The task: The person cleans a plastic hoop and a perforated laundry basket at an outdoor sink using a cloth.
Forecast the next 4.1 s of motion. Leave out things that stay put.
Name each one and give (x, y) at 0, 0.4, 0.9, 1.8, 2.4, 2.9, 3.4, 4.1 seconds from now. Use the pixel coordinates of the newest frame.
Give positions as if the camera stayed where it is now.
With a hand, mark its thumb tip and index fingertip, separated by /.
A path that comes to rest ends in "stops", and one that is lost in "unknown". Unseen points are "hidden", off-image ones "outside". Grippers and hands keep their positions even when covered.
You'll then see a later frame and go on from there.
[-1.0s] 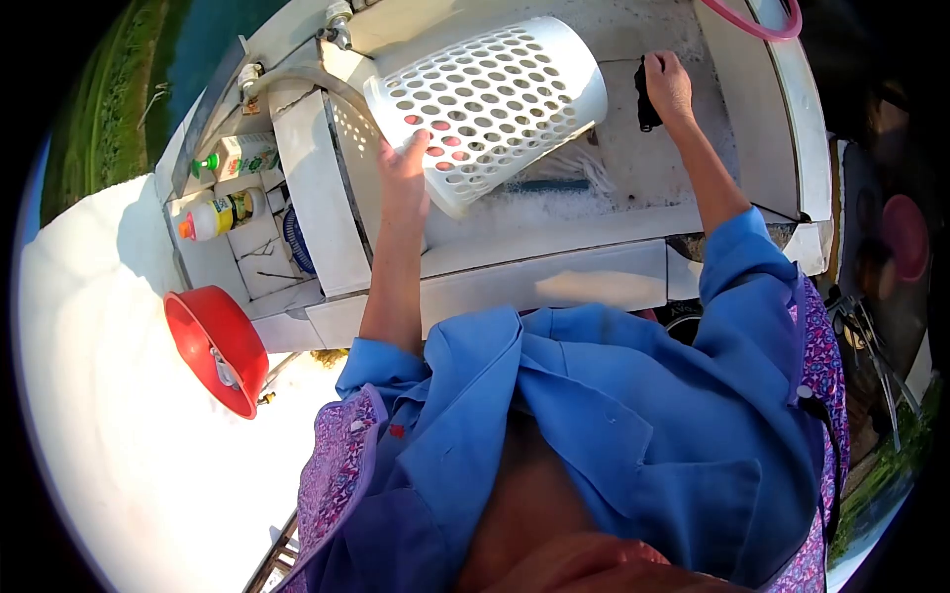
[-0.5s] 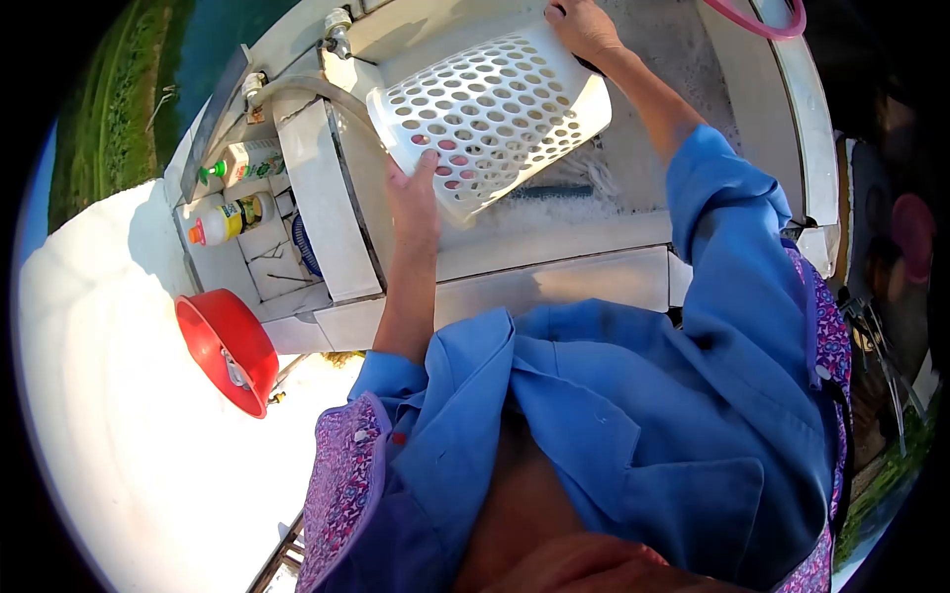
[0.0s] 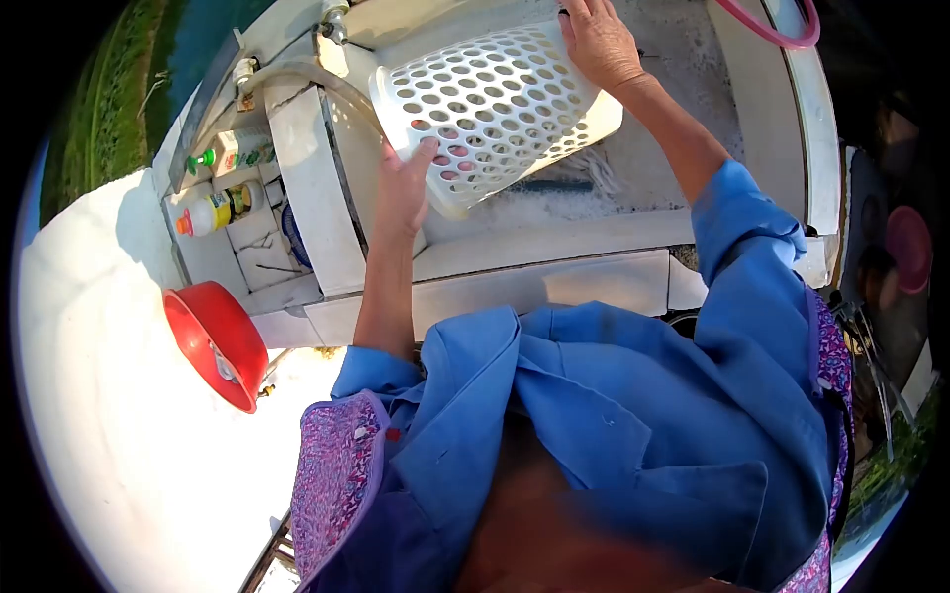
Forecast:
white perforated plastic basket: (493, 113) (489, 111) (490, 109) (498, 108) (524, 104) (512, 111) (497, 139) (518, 156)
black cloth: (570, 21) (648, 68) (667, 74) (403, 91) (392, 81) (569, 48) (513, 93) (531, 97)
left hand: (436, 142)/(426, 120) (439, 149)/(424, 126) (435, 144)/(420, 123) (457, 197)/(451, 173) (480, 201)/(482, 184) (491, 200)/(494, 178) (449, 178)/(451, 137) (484, 227)/(487, 188)
right hand: (566, 14)/(566, 3) (632, 42)/(640, 27) (671, 107)/(657, 80) (381, 107)/(373, 90) (380, 117)/(376, 95) (563, 23)/(553, 14) (522, 96)/(504, 82) (519, 69)/(508, 62)

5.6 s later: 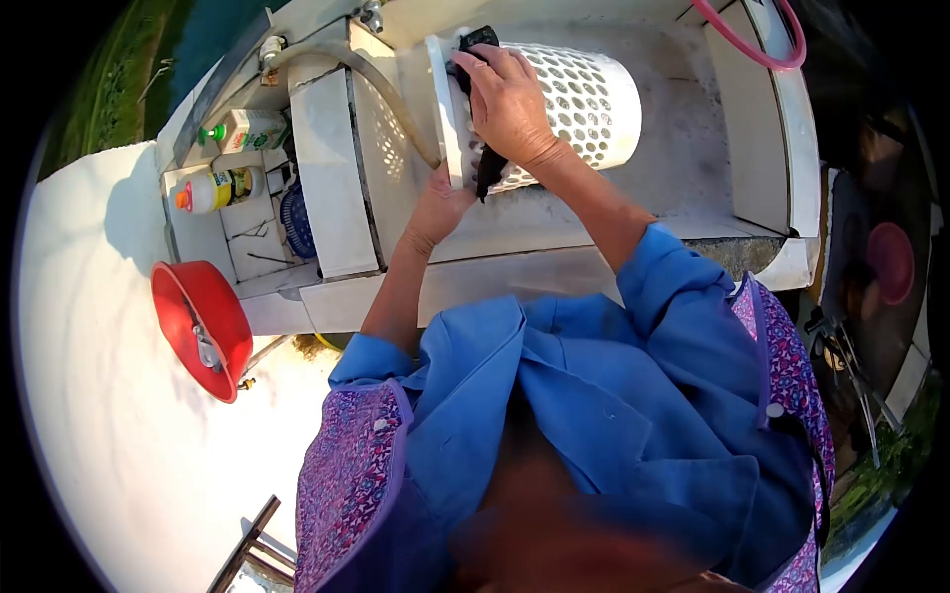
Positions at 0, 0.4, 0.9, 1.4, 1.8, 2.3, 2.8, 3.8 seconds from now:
white perforated plastic basket: (540, 116) (522, 128) (534, 144) (522, 130) (520, 114) (531, 121) (550, 144) (463, 99)
black cloth: (481, 101) (587, 82) (470, 122) (677, 132) (644, 130) (449, 92) (531, 135) (705, 135)
left hand: (472, 190)/(483, 151) (474, 215)/(484, 190) (442, 107)/(461, 109) (458, 139)/(453, 112) (452, 108)/(445, 87) (466, 147)/(451, 119) (502, 205)/(488, 171) (367, 111)/(389, 86)
right hand: (481, 88)/(464, 61) (580, 43)/(570, 36) (478, 149)/(459, 124) (682, 119)/(676, 103) (643, 124)/(642, 101) (445, 131)/(434, 99) (463, 84)/(462, 73) (595, 152)/(588, 140)

